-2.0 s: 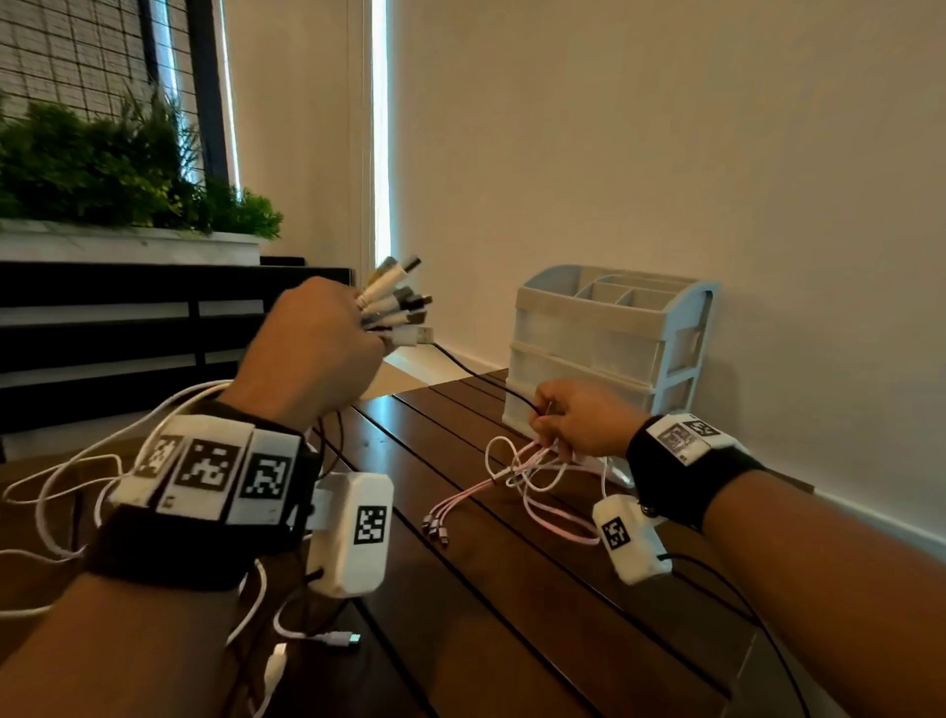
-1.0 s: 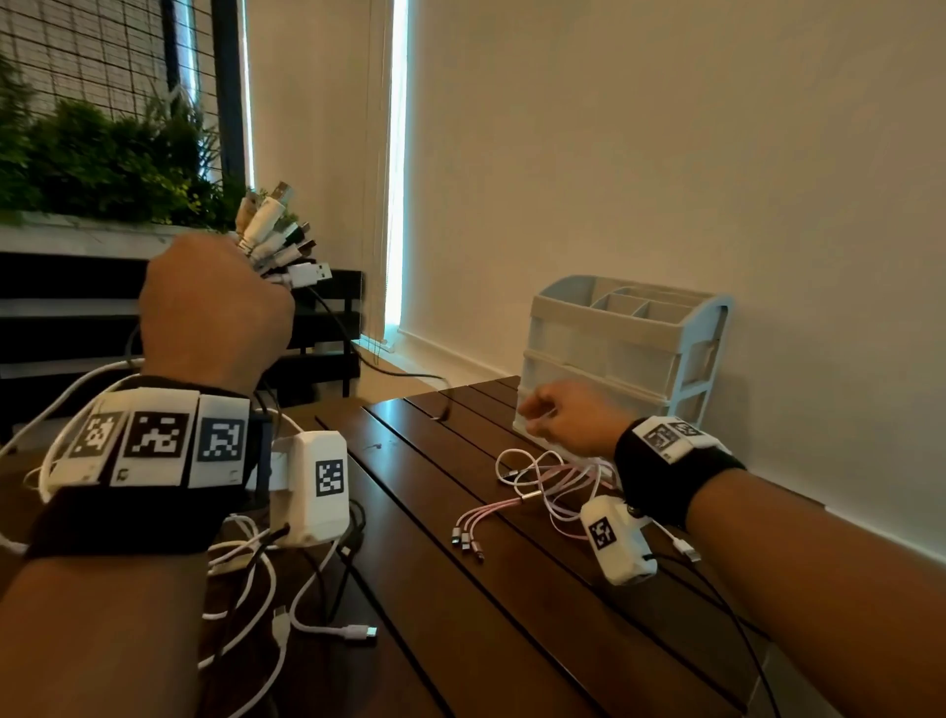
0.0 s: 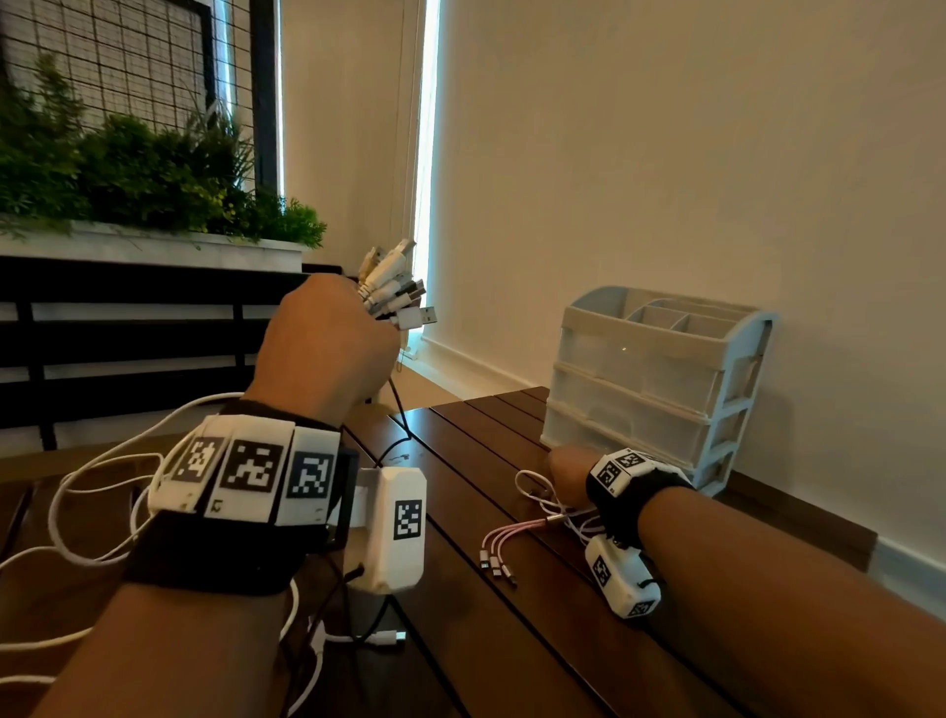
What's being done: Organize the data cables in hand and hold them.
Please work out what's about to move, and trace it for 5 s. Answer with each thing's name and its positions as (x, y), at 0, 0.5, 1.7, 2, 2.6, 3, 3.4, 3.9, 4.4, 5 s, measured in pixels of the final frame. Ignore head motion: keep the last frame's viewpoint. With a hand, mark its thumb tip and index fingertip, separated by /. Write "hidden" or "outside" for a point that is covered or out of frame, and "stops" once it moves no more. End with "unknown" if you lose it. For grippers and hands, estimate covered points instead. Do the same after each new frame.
bundle of data cables: (384, 293) (428, 335) (461, 303) (367, 240) (455, 310) (511, 395) (446, 329) (360, 298) (349, 289) (320, 277)
pink multi-head cable: (550, 520) (587, 546) (600, 541) (577, 435) (571, 484) (553, 482) (587, 436) (519, 378) (503, 374) (494, 370)
white USB cable: (535, 489) (535, 489) (535, 489) (574, 455) (600, 505) (596, 530) (595, 503) (572, 481) (580, 479) (584, 481)
left hand: (388, 321)/(373, 322) (436, 362)/(426, 374) (494, 310)/(488, 335) (409, 235)/(405, 271) (493, 313)/(492, 330) (522, 422)/(508, 416) (475, 353)/(460, 362) (391, 308)/(374, 315) (379, 302)/(358, 310) (350, 291)/(331, 291)
right hand: (551, 497)/(556, 492) (569, 412)/(568, 423) (526, 442)/(522, 435) (575, 442)/(575, 440) (525, 434)/(542, 434) (522, 421)/(521, 412) (594, 442)/(592, 436) (602, 422)/(602, 419) (603, 431)/(613, 438) (595, 433)/(602, 446)

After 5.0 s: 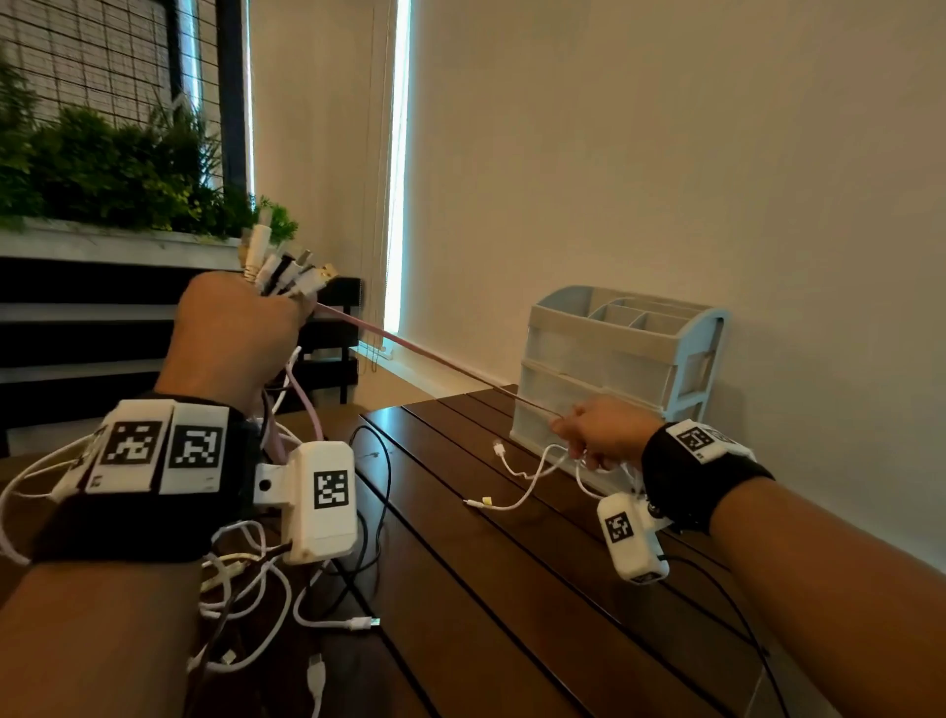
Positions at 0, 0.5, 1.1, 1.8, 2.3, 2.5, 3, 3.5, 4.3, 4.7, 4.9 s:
bundle of data cables: (278, 275) (277, 300) (450, 355) (433, 344) (432, 353) (415, 343) (378, 328) (344, 309) (367, 302) (347, 287) (349, 288)
pink multi-head cable: (443, 364) (453, 351) (465, 414) (487, 406) (493, 422) (493, 415) (502, 444) (475, 428) (469, 390) (469, 402) (473, 401)
white USB cable: (540, 471) (533, 495) (510, 485) (497, 472) (508, 484) (523, 477) (525, 459) (544, 488) (521, 486) (522, 484) (527, 489)
left hand: (309, 289)/(290, 289) (289, 320)/(256, 313) (464, 379)/(455, 362) (437, 360)/(425, 356) (431, 374)/(422, 370) (422, 365)/(406, 360) (385, 345)/(364, 342) (355, 331)/(335, 339) (382, 321)/(365, 327) (362, 303)/(347, 308) (365, 306)/(348, 306)
right hand: (556, 426)/(563, 438) (522, 434)/(525, 445) (472, 423)/(477, 429) (507, 436)/(516, 434) (528, 453)/(531, 448) (531, 440)/(543, 443) (545, 462)/(566, 461) (610, 474)/(588, 472) (537, 456)/(540, 472) (543, 470)/(552, 474) (551, 454)/(562, 471)

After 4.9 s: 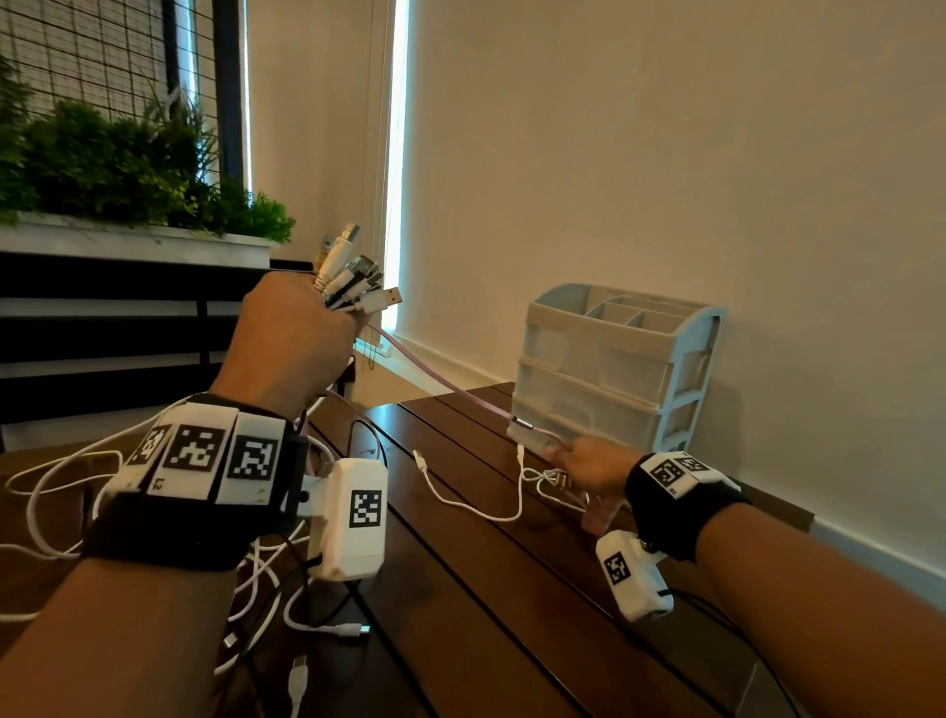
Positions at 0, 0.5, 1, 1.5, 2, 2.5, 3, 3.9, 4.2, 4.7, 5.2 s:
bundle of data cables: (346, 284) (347, 284) (316, 270) (283, 275) (371, 329) (404, 346) (419, 330) (427, 320) (463, 380) (406, 340) (374, 330)
pink multi-head cable: (470, 398) (462, 407) (433, 405) (385, 573) (403, 584) (450, 546) (434, 488) (402, 483) (437, 508) (424, 504) (416, 524)
white USB cable: (523, 486) (523, 485) (523, 485) (472, 502) (471, 463) (501, 509) (496, 513) (522, 476) (515, 477) (518, 446) (515, 427)
left hand: (362, 302)/(345, 303) (362, 303)/(346, 304) (323, 289)/(297, 278) (290, 299)/(263, 286) (386, 350)/(376, 365) (467, 372)/(417, 384) (463, 361)/(440, 367) (462, 339)/(443, 354) (463, 410)/(457, 411) (424, 359)/(403, 370) (394, 349)/(371, 359)
right hand: (548, 451)/(558, 469) (560, 430)/(556, 443) (504, 447)/(513, 452) (443, 485)/(459, 479) (454, 469)/(472, 471) (424, 441)/(449, 456) (443, 456)/(448, 459) (503, 442)/(513, 446) (473, 418)/(481, 422) (524, 438)/(551, 463) (552, 452)/(557, 447)

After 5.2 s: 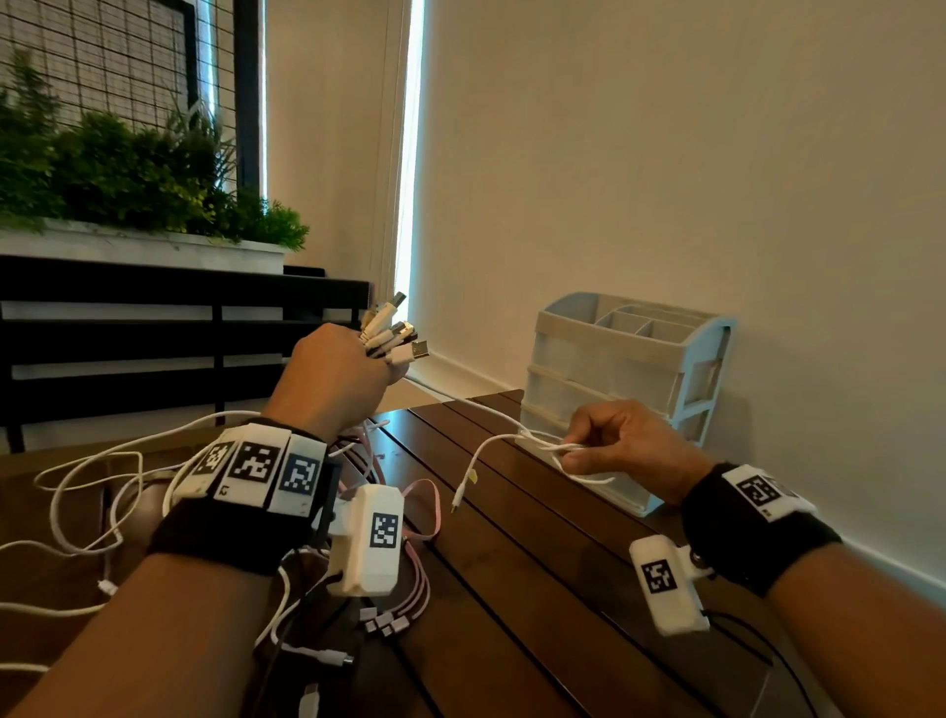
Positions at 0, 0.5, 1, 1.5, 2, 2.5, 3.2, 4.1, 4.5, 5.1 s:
bundle of data cables: (387, 338) (437, 356) (472, 390) (465, 382) (408, 366) (423, 361) (426, 368) (408, 358) (398, 347) (397, 316)
pink multi-head cable: (426, 530) (442, 521) (446, 507) (446, 505) (435, 532) (438, 531) (434, 531) (432, 533) (428, 533) (422, 550)
white USB cable: (525, 435) (510, 446) (524, 447) (515, 441) (515, 413) (525, 445) (477, 449) (534, 447) (532, 475) (526, 549)
left hand: (407, 356)/(384, 366) (458, 379)/(437, 388) (503, 425)/(462, 425) (474, 419)/(463, 424) (413, 401)/(407, 405) (439, 404)/(425, 404) (429, 410)/(426, 406) (436, 389)/(412, 397) (429, 374)/(408, 385) (431, 335)/(413, 354)
right hand: (561, 461)/(567, 455) (521, 418)/(526, 427) (519, 420)/(518, 411) (542, 426)/(524, 405) (562, 396)/(574, 429) (533, 401)/(516, 423) (519, 420)/(529, 425) (584, 423)/(585, 429) (614, 433)/(598, 415) (528, 437)/(516, 431)

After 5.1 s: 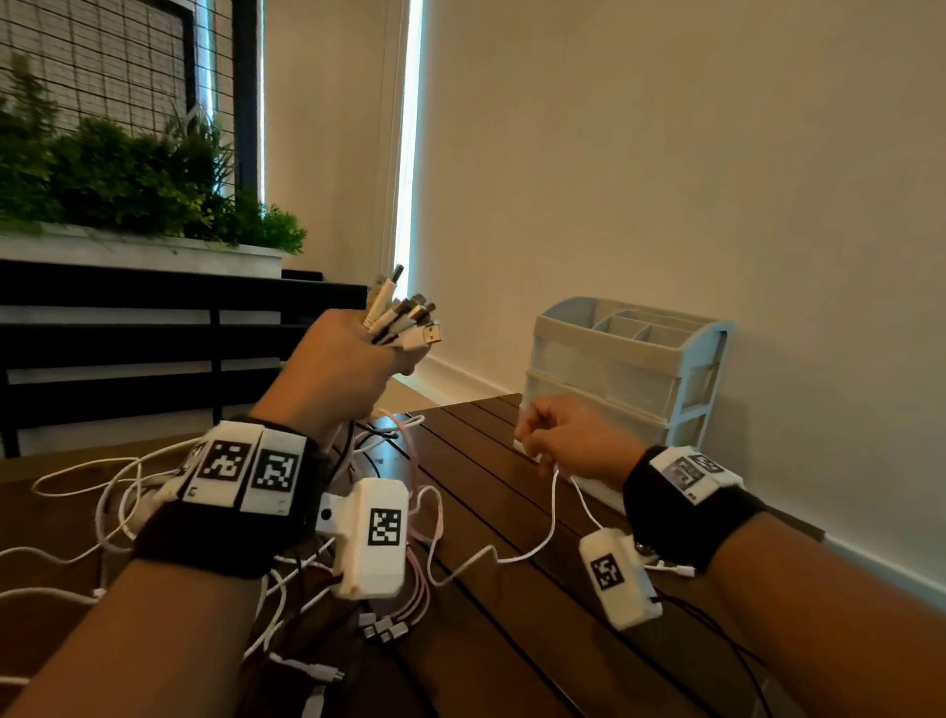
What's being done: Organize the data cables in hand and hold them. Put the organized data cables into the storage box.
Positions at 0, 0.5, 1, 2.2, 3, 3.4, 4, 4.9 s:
bundle of data cables: (396, 321) (466, 338) (456, 332) (450, 424) (466, 449) (455, 446) (456, 458) (444, 398)
pink multi-head cable: (421, 555) (456, 506) (469, 509) (553, 484) (527, 451) (519, 458) (509, 464) (481, 401)
left hand: (430, 340)/(412, 360) (506, 348)/(494, 375) (493, 326)/(491, 359) (448, 308)/(448, 349) (421, 287)/(422, 334) (402, 277)/(407, 322) (409, 278)/(415, 325) (380, 249)/(387, 301)
right hand: (526, 441)/(515, 435) (418, 468)/(422, 451) (444, 466)/(437, 432) (496, 452)/(510, 434) (570, 395)/(566, 413) (596, 396)/(590, 390) (555, 420)/(588, 451) (537, 431)/(534, 446)

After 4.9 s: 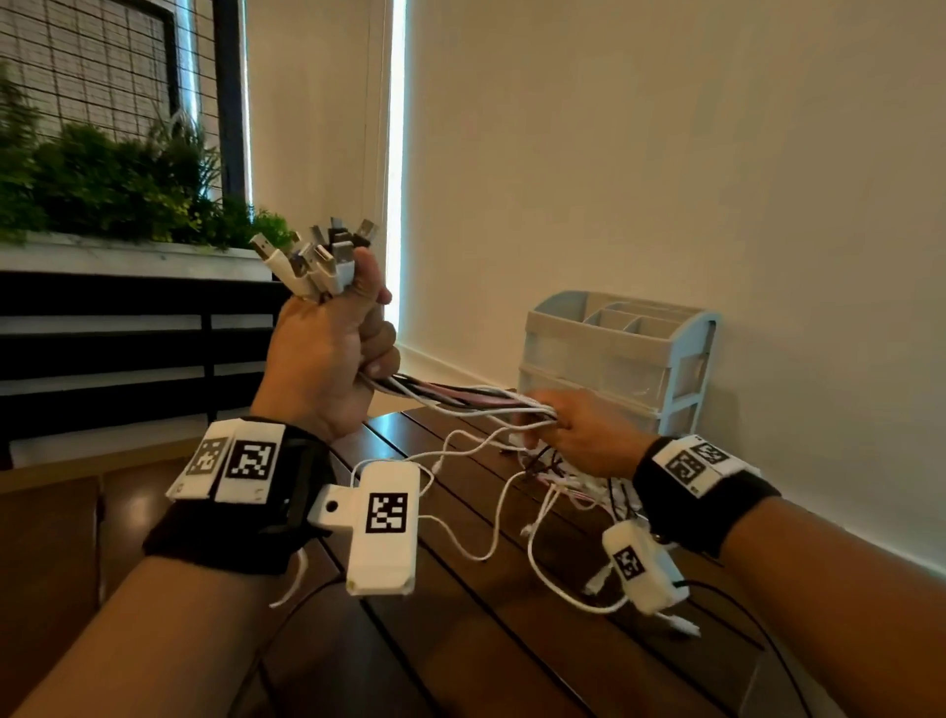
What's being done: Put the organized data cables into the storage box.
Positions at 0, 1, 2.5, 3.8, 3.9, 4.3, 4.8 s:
bundle of data cables: (436, 395) (446, 421) (457, 430) (454, 377) (448, 398) (452, 398) (453, 406)
pink multi-head cable: (473, 397) (468, 423) hidden (544, 509) (542, 503) (509, 484) (516, 497)
left hand: (366, 249)/(376, 301) (424, 294)/(422, 338) (510, 399)/(483, 387) (423, 413)/(438, 387) (407, 417)/(414, 395) (384, 416)/(385, 398) (383, 403)/(385, 394)
right hand: (530, 425)/(527, 439) (474, 445)/(474, 434) (496, 425)/(489, 422) (531, 369)/(530, 364) (531, 431)/(522, 408) (587, 417)/(587, 431) (600, 473)/(588, 476)

